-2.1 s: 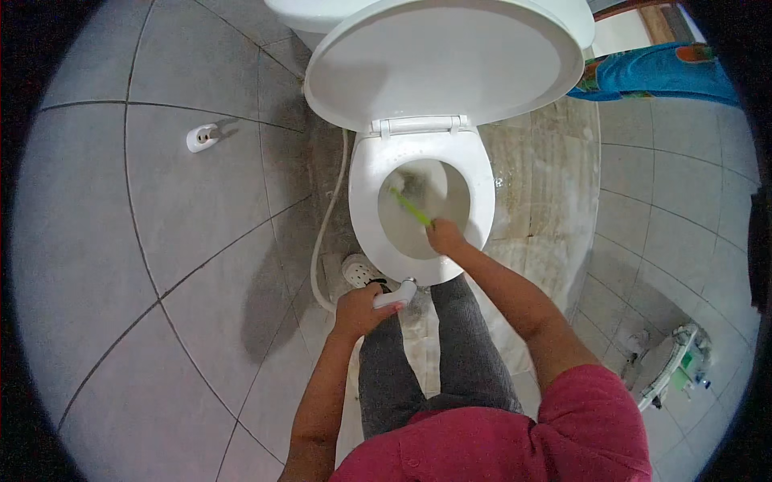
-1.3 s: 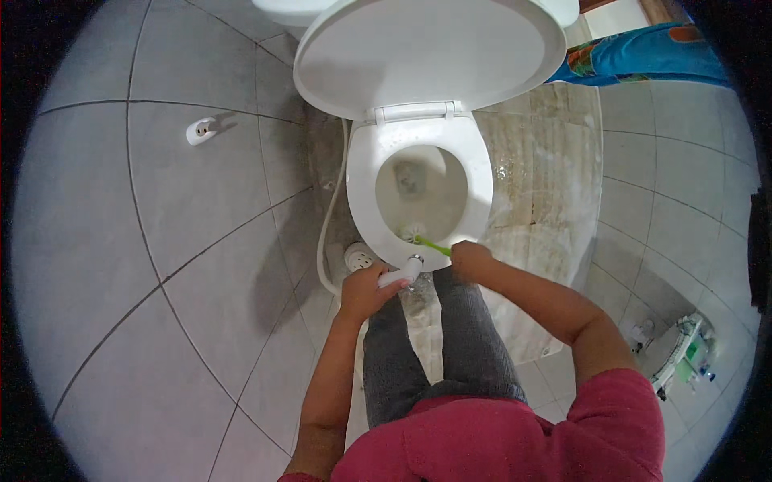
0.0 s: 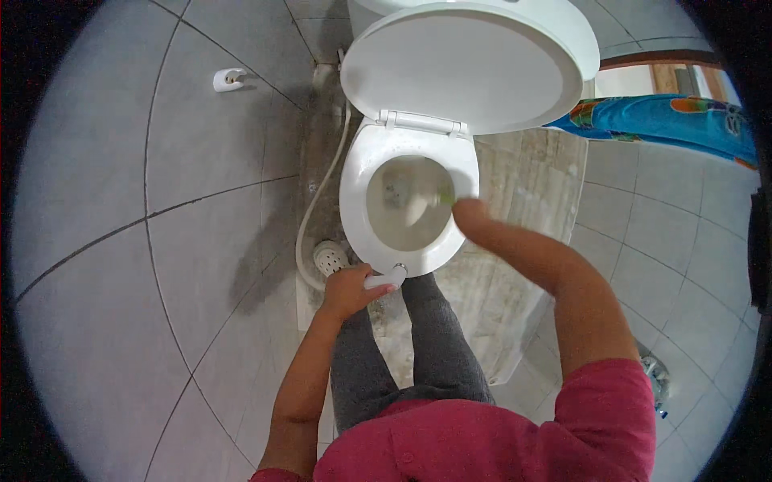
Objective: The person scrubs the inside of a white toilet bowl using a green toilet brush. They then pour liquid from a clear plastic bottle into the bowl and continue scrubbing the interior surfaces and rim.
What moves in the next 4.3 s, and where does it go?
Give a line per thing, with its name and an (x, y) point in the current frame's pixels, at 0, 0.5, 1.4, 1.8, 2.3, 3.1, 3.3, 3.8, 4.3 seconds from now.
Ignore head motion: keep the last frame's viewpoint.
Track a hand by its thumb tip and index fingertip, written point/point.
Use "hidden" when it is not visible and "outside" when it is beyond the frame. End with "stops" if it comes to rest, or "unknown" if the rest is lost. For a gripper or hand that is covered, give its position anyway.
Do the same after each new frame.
green toilet brush: (444, 198) (411, 178) (379, 213) (377, 219) (381, 238) (436, 231) (434, 194) (395, 190) (391, 214)
white bidet sprayer: (387, 280) (383, 284) (382, 292) (373, 292) (381, 287) (387, 287) (385, 287) (382, 288) (386, 280)
left hand: (392, 290)/(369, 277) (387, 296)/(364, 283) (385, 304)/(363, 292) (376, 305)/(354, 290) (385, 299)/(363, 284) (388, 298)/(368, 283) (389, 297)/(367, 282) (383, 300)/(365, 284) (390, 292)/(369, 278)
right hand: (461, 216)/(460, 215) (398, 198)/(392, 199) (395, 236)/(396, 244) (394, 261)/(402, 258) (395, 271)/(398, 269) (459, 241)/(462, 240) (458, 204)/(456, 202) (407, 211)/(405, 217) (415, 241)/(416, 240)

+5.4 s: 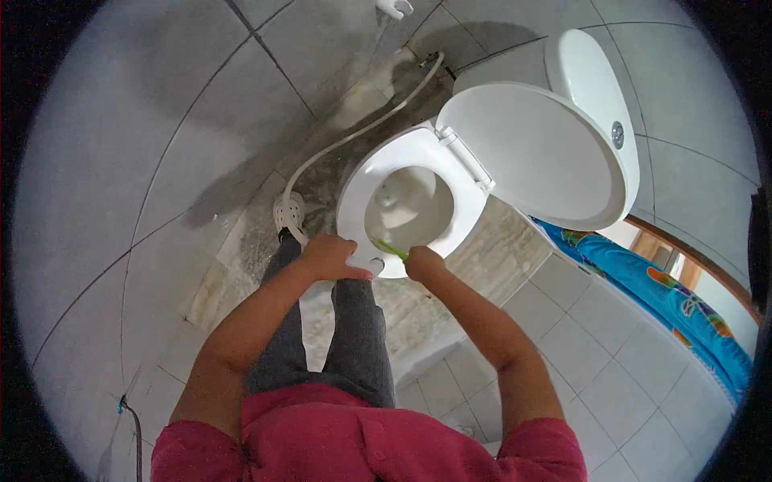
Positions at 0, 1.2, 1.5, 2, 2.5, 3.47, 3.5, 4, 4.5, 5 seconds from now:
green toilet brush: (391, 248) (390, 198) (379, 244) (392, 237) (402, 246) (429, 191) (430, 191) (416, 189) (412, 185) (445, 213)
white bidet sprayer: (367, 264) (346, 255) (371, 287) (413, 304) (411, 318) (435, 298) (438, 299) (442, 299) (437, 292) (435, 295)
left hand: (369, 280)/(343, 257) (348, 269)/(329, 239) (377, 304)/(357, 273) (422, 321)/(393, 300) (417, 333)/(393, 314) (446, 319)/(419, 303) (446, 318)/(420, 302) (451, 314)/(426, 298) (445, 307)/(421, 293) (441, 307)/(420, 292)
right hand: (411, 256)/(417, 258) (381, 228)/(386, 230) (388, 264)/(392, 264) (411, 254)/(412, 252) (421, 256)/(421, 252) (455, 208)/(456, 205) (456, 207)/(456, 204) (441, 193)/(441, 190) (434, 188)/(434, 184) (469, 221)/(470, 214)

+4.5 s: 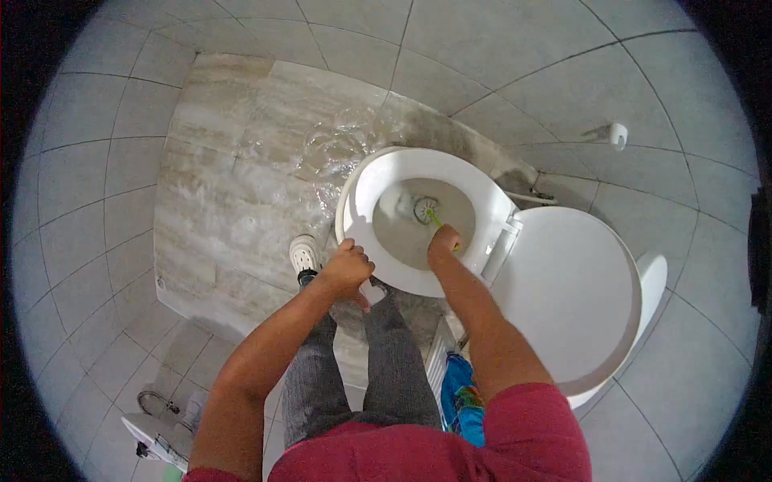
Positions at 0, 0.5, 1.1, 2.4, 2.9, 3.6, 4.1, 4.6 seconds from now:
green toilet brush: (434, 221) (435, 260) (390, 243) (386, 234) (388, 218) (415, 259) (395, 215) (417, 244)
white bidet sprayer: (372, 290) (365, 292) (349, 294) (355, 284) (357, 284) (348, 285) (351, 286) (364, 283)
left hand: (360, 308)/(360, 275) (355, 306)/(358, 274) (337, 310)/(343, 274) (346, 303)/(347, 264) (347, 303)/(348, 264) (339, 304)/(342, 265) (343, 307)/(346, 266) (353, 303)/(355, 263)
right hand: (442, 241)/(446, 240) (442, 284)/(447, 283) (410, 270)/(415, 273) (392, 255)/(393, 261) (389, 241)/(381, 251) (429, 277)/(431, 279) (401, 247)/(402, 250) (422, 268)/(425, 268)

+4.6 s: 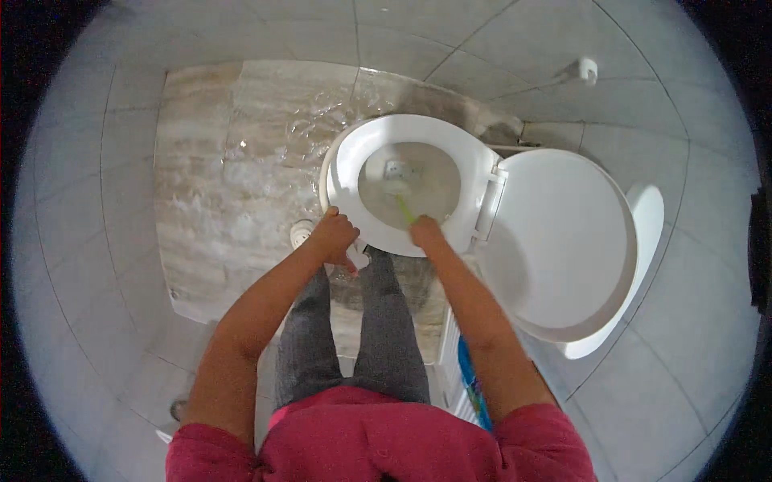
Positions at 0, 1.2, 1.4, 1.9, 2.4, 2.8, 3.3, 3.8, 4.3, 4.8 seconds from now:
green toilet brush: (405, 208) (376, 214) (428, 216) (385, 176) (388, 172) (380, 179) (440, 216) (440, 238) (438, 233) (404, 275)
white bidet sprayer: (357, 255) (349, 262) (346, 262) (350, 261) (353, 258) (350, 259) (380, 247) (433, 195) (461, 172) (428, 227)
left hand: (350, 276)/(346, 238) (340, 279)/(339, 245) (337, 282)/(336, 248) (341, 277)/(337, 247) (341, 280)/(339, 243) (343, 281)/(335, 244) (376, 268)/(359, 231) (444, 210)/(405, 182) (467, 173)/(422, 151) (421, 222)/(393, 192)
right hand: (414, 231)/(418, 230) (400, 237)/(402, 239) (449, 219)/(454, 219) (394, 193)/(393, 200) (388, 195)/(384, 202) (384, 210)/(385, 215) (448, 237)/(448, 239) (432, 278)/(421, 278) (415, 257)/(406, 250) (377, 291)/(370, 284)

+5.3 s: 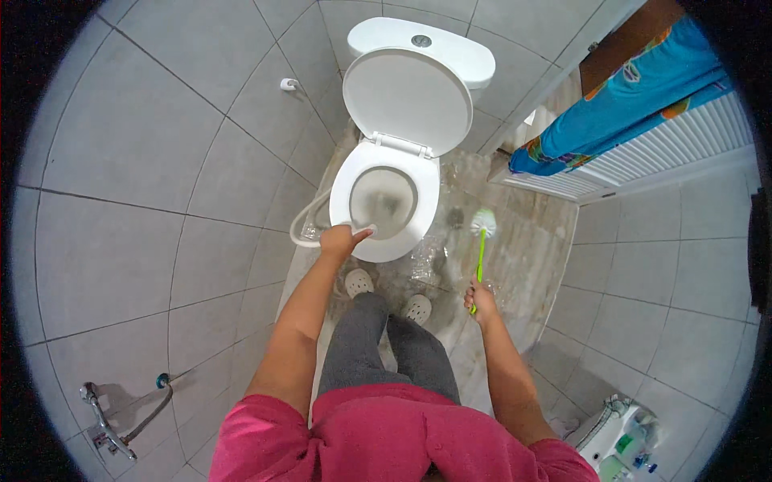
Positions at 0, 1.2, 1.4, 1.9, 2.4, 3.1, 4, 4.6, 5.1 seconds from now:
green toilet brush: (481, 255) (466, 225) (495, 169) (501, 118) (485, 154) (478, 230) (489, 210) (477, 224) (472, 242)
white bidet sprayer: (361, 230) (310, 244) (320, 233) (315, 243) (306, 205) (305, 60) (293, 63) (279, 73) (284, 74)
white toilet seat: (384, 200) (382, 178) (396, 136) (403, 108) stops
left hand: (373, 234)/(347, 242) (315, 260)/(297, 250) (327, 249)/(310, 246) (321, 259)/(307, 248) (314, 218)/(302, 217) (309, 76)/(308, 66) (295, 82)/(294, 70) (291, 87)/(274, 81) (427, 269)/(430, 278)
right hand: (474, 276)/(469, 285) (455, 219)/(445, 223) (481, 160)/(472, 163) (495, 105)/(482, 104) (474, 161)/(461, 162) (456, 251)/(446, 255) (475, 236)/(468, 243) (461, 241)/(453, 247) (439, 262)/(426, 268)

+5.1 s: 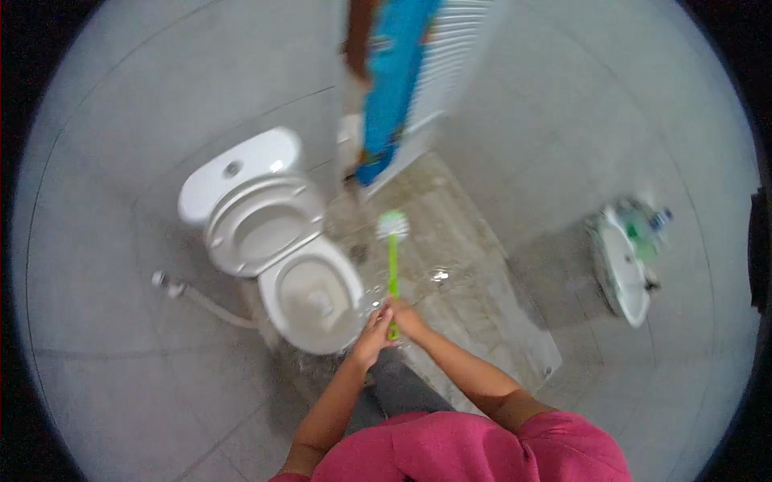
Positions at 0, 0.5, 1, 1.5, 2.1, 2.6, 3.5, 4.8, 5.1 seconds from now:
green toilet brush: (393, 265) (465, 287) (465, 277) (494, 277) (492, 283) (419, 331) hidden hidden hidden
clear plastic bottle with blue label: (645, 227) (645, 227) (645, 227) (651, 230) (527, 270) (452, 296) (417, 315) (425, 273) (441, 254)
blue bottle cap: (667, 214) (667, 214) (667, 214) (668, 220) (599, 241) (521, 257) hidden (514, 266) hidden
left hand: (388, 313)/(396, 315) (454, 318)/(452, 311) (463, 276)/(462, 273) (488, 266)/(494, 274) (492, 266)/(501, 264) (414, 319)/(429, 303) (380, 311)/(395, 296) (411, 285)/(423, 273) (409, 278)/(428, 262)
right hand: (389, 300)/(386, 311) (471, 307)/(451, 310) (653, 226)/(656, 224) (662, 218)/(667, 216) (589, 241)/(590, 236) (510, 255)/(515, 248) (492, 335)/(487, 330) (512, 265)/(493, 253) (456, 319)/(462, 261)

